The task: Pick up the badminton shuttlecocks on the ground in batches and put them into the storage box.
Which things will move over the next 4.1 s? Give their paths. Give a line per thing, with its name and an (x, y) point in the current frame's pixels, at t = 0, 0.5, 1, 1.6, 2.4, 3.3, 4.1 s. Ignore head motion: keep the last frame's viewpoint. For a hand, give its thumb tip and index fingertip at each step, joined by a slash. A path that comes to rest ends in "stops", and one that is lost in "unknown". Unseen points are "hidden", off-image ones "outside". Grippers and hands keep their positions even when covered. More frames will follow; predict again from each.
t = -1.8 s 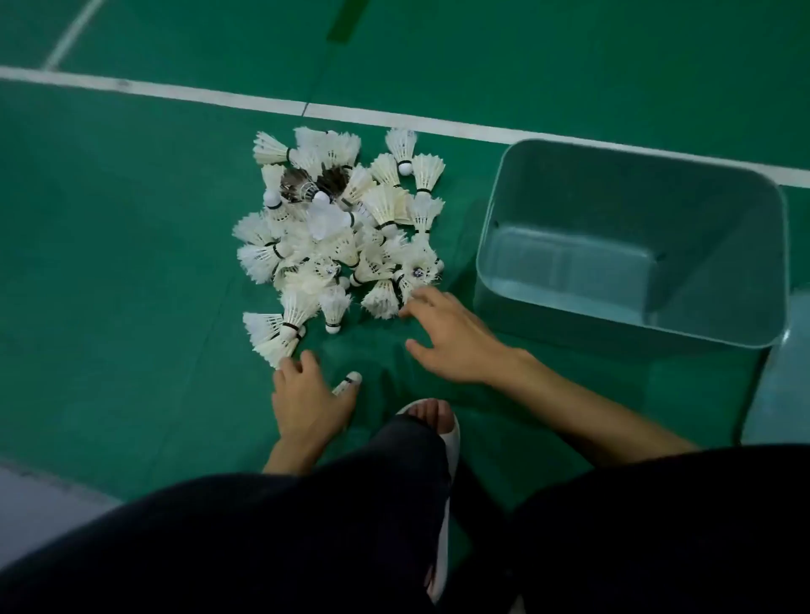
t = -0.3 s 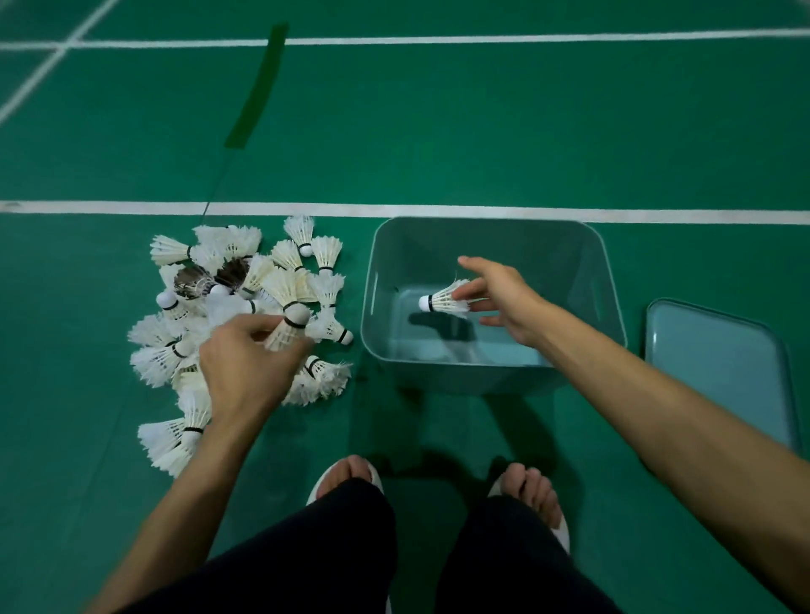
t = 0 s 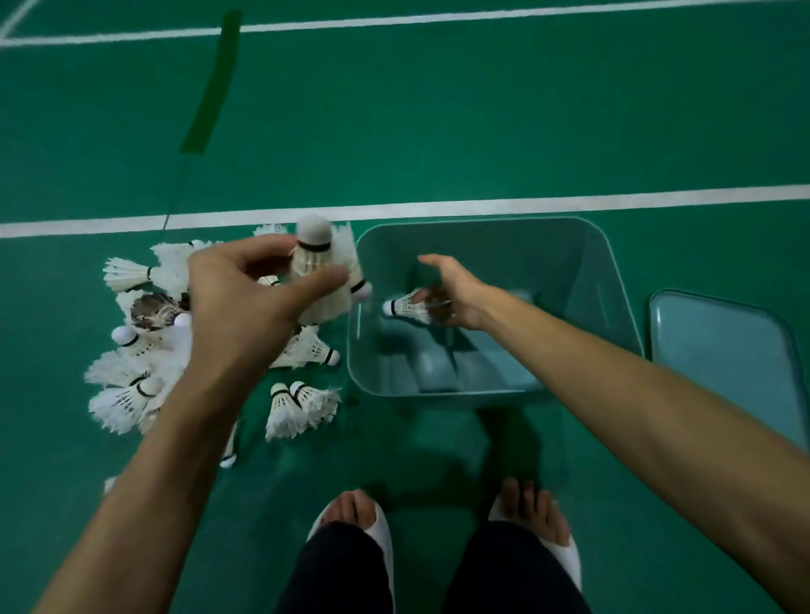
cream feather shuttlecock: (313, 260) (441, 297) (436, 334) (446, 361) (454, 304) (443, 300) (446, 307)
white feather shuttlecock: (351, 272) (466, 306) (475, 319) (430, 306) hidden hidden (425, 309)
left hand: (344, 276)/(317, 254) (457, 307)/(447, 298) (441, 353)/(430, 342) (442, 369)/(433, 370) (455, 299)/(458, 296) (437, 317)/(441, 301) (298, 422)/(263, 392)
right hand: (417, 258)/(415, 296) (503, 284)/(471, 256) (483, 301)/(482, 302) (439, 290)/(448, 288) (463, 305)/(468, 325) (478, 300)/(485, 309) (328, 434)/(307, 391)

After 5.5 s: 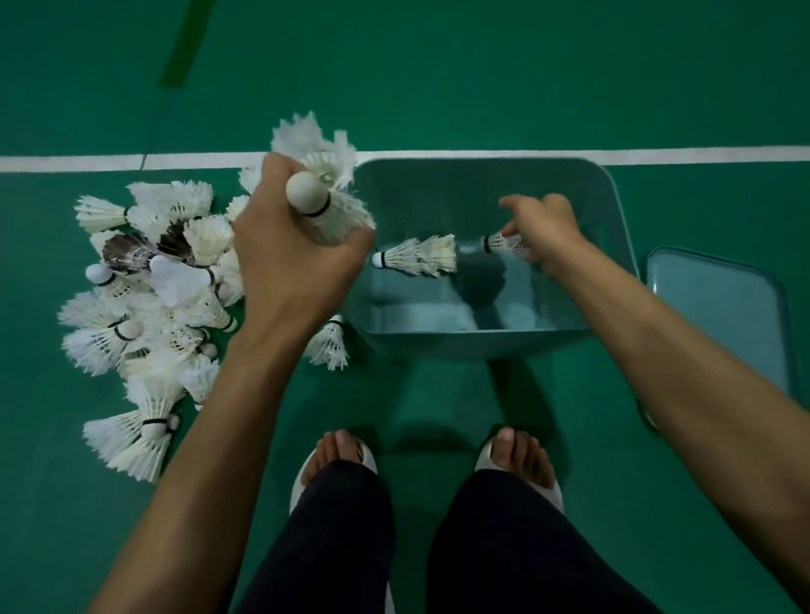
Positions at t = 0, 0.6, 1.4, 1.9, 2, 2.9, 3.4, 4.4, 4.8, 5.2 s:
white feather shuttlecock: (504, 242) (460, 243) (461, 254) stops
white feather shuttlecock: (327, 209) (448, 260) (492, 246) (479, 254) stops
white feather shuttlecock: (310, 149) (388, 211) (451, 261) (441, 235) (453, 230) (492, 246) (497, 251) stops
frayed white feather shuttlecock: (328, 344) (328, 344) (328, 344) (328, 344) (328, 344) (328, 344) (328, 344) (328, 344) (302, 352) (273, 309)
white feather shuttlecock: hidden hidden hidden hidden hidden hidden hidden hidden (228, 396) (235, 362)
left hand: (364, 224)/(313, 201) (449, 313)/(442, 288) (483, 295)/(450, 285) (476, 251)/(449, 258) (489, 245)/(462, 252) (425, 262)/(427, 249) (414, 238)/(432, 217) (194, 367)/(176, 356) (186, 347)/(185, 351) (187, 303)/(189, 306)
right hand: (500, 193)/(513, 212) (465, 215)/(470, 223) (505, 227)/(517, 228) (499, 213)/(504, 227) (503, 200)/(513, 229) (497, 245)/(494, 242) (530, 204)/(528, 205) (297, 378)/(321, 332) (278, 397)/(295, 365) (265, 325)/(271, 310)

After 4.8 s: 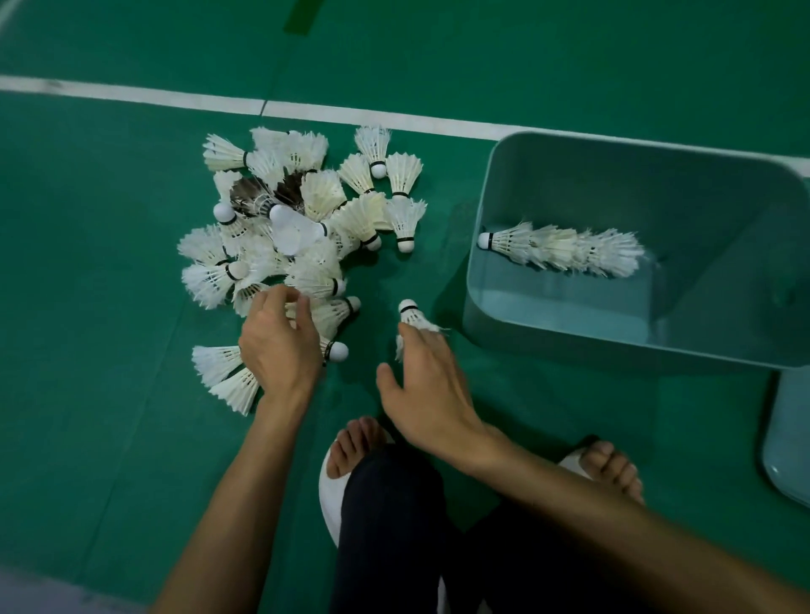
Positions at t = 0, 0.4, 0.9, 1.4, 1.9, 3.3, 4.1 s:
frayed white feather shuttlecock: (415, 324) (417, 279) (670, 180) (648, 252) (634, 257) (634, 249) (640, 264)
white feather shuttlecock: hidden (327, 249) (505, 151) (543, 305) (538, 305) hidden (603, 260)
white feather shuttlecock: (328, 351) (345, 321) (498, 247) (540, 327) (524, 318) (538, 283) (571, 272)
left hand: (299, 296)/(295, 300) (316, 255)/(314, 258) (494, 155)/(490, 166) (530, 282)/(534, 288) (525, 278)/(525, 284) (536, 255)/(525, 255) (597, 243)/(596, 237)
right hand: (382, 363)/(397, 334) (405, 292)/(407, 277) (718, 179)/(729, 158) (682, 237)/(686, 227) (658, 237)/(660, 233) (672, 241)/(657, 231) (635, 230)/(617, 203)

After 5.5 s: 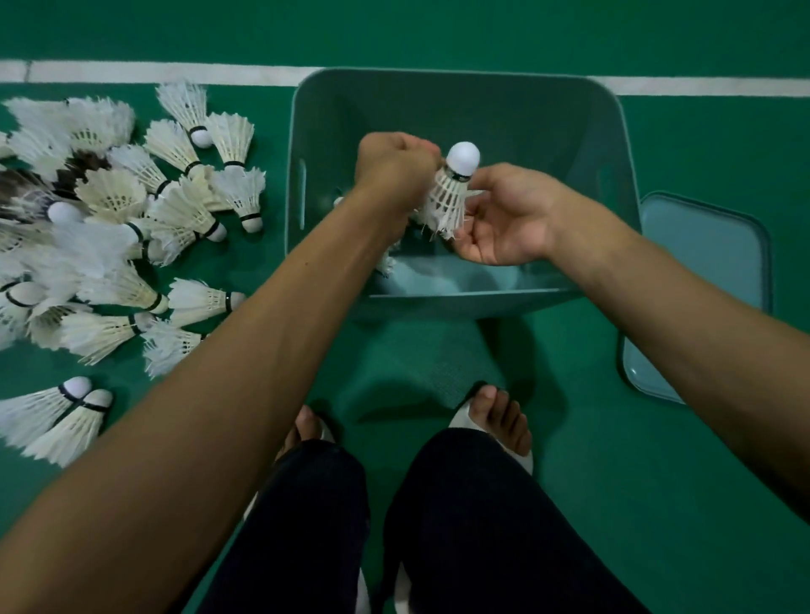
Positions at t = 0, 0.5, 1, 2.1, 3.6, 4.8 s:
white feather shuttlecock: (449, 190) (423, 254) (409, 235) (393, 235) stops
white feather shuttlecock: (386, 261) (385, 261) hidden (361, 231) stops
white feather shuttlecock: (202, 301) (202, 301) (202, 301) (159, 299) (468, 183) hidden
cream feather shuttlecock: hidden hidden hidden hidden (208, 141) (434, 258)
white feather shuttlecock: (171, 347) (171, 347) (171, 347) (163, 347) (204, 199) (393, 273)
left hand: (427, 168)/(437, 165) (375, 233)/(379, 234) (373, 223)/(384, 234) (206, 348)/(188, 365) (176, 93)/(170, 141) (431, 262)/(423, 248)
right hand: (450, 189)/(440, 205) (437, 245)/(438, 239) (426, 229)/(421, 220) (208, 336)/(148, 302) (488, 168)/(500, 176) (450, 234)/(430, 212)

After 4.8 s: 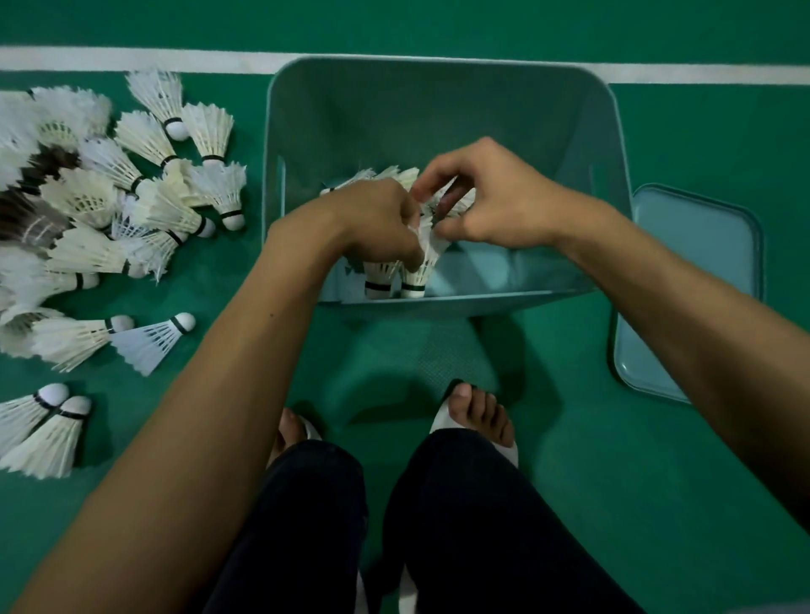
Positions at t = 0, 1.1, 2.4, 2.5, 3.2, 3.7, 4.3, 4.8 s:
cream feather shuttlecock: (420, 260) (419, 235) stops
white feather shuttlecock: (378, 275) (359, 277) (460, 241) (453, 238) stops
bluish-white plastic shuttlecock: (152, 342) (152, 342) (152, 342) (152, 342) (145, 372) (142, 385) (222, 331) (220, 339)
white feather shuttlecock: hidden hidden hidden hidden hidden (70, 261) (158, 255) (166, 323)
white feather shuttlecock: hidden hidden hidden hidden hidden hidden (119, 234) (110, 318)
left hand: (418, 263)/(410, 247) (396, 274)/(371, 236) (371, 247)/(369, 246) (372, 236)/(378, 236) (357, 176)/(373, 156) (114, 329)/(89, 318) (175, 257)/(83, 220) (176, 322)/(95, 307)
right hand: (438, 234)/(416, 211) (435, 227)/(434, 221) (473, 242)/(473, 235) (463, 238)/(464, 232) (473, 148)/(487, 155) (175, 382)/(188, 364) (249, 331)/(236, 347) (232, 329)/(251, 318)

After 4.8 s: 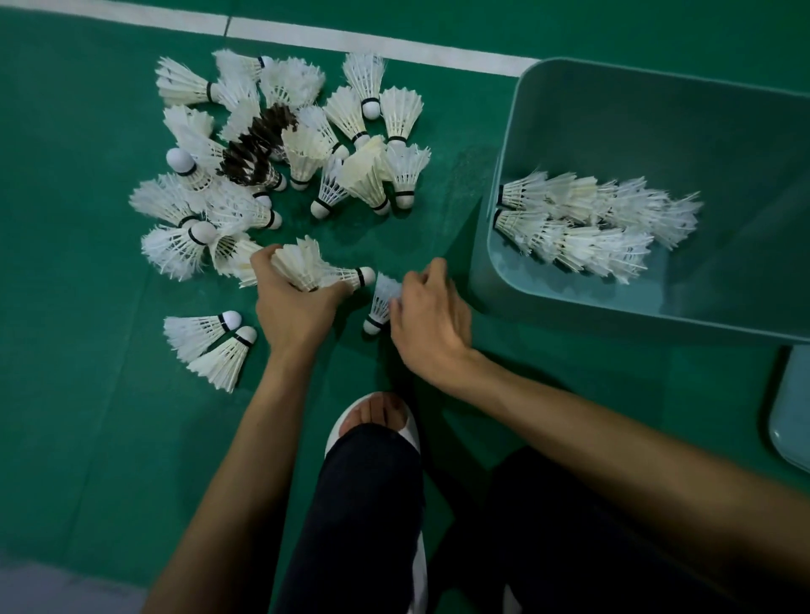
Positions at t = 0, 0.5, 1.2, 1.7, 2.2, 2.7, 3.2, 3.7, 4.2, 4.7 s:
bluish-white plastic shuttlecock: (382, 304) (407, 229) (675, 266) (635, 261) (644, 259) (655, 257) (655, 257) (655, 257) hidden hidden
white feather shuttlecock: (344, 279) (366, 190) (658, 242) (639, 236) (659, 230) (708, 272) (669, 268) (668, 252) (681, 256) (697, 261)
white feather shuttlecock: (300, 263) (300, 169) (619, 180) (611, 175) (632, 179) (598, 194) (555, 271) (565, 261) (668, 231) (754, 270)
left hand: (351, 280)/(287, 252) (372, 203)/(284, 141) (634, 238)/(620, 151) (620, 232)/(599, 166) (656, 235)/(619, 176) (613, 216)/(564, 163) (550, 287)/(545, 248) (565, 279)/(572, 241) (658, 277)/(661, 206) (615, 263)/(592, 250)
right hand: (393, 297)/(409, 291) (432, 179)/(438, 183) (714, 249)/(732, 251) (640, 244)/(651, 248) (659, 250)/(662, 209) (721, 258)/(739, 231) (675, 256)/(676, 250) (687, 223)/(678, 227) (698, 232)/(685, 235) (788, 232)/(794, 206)

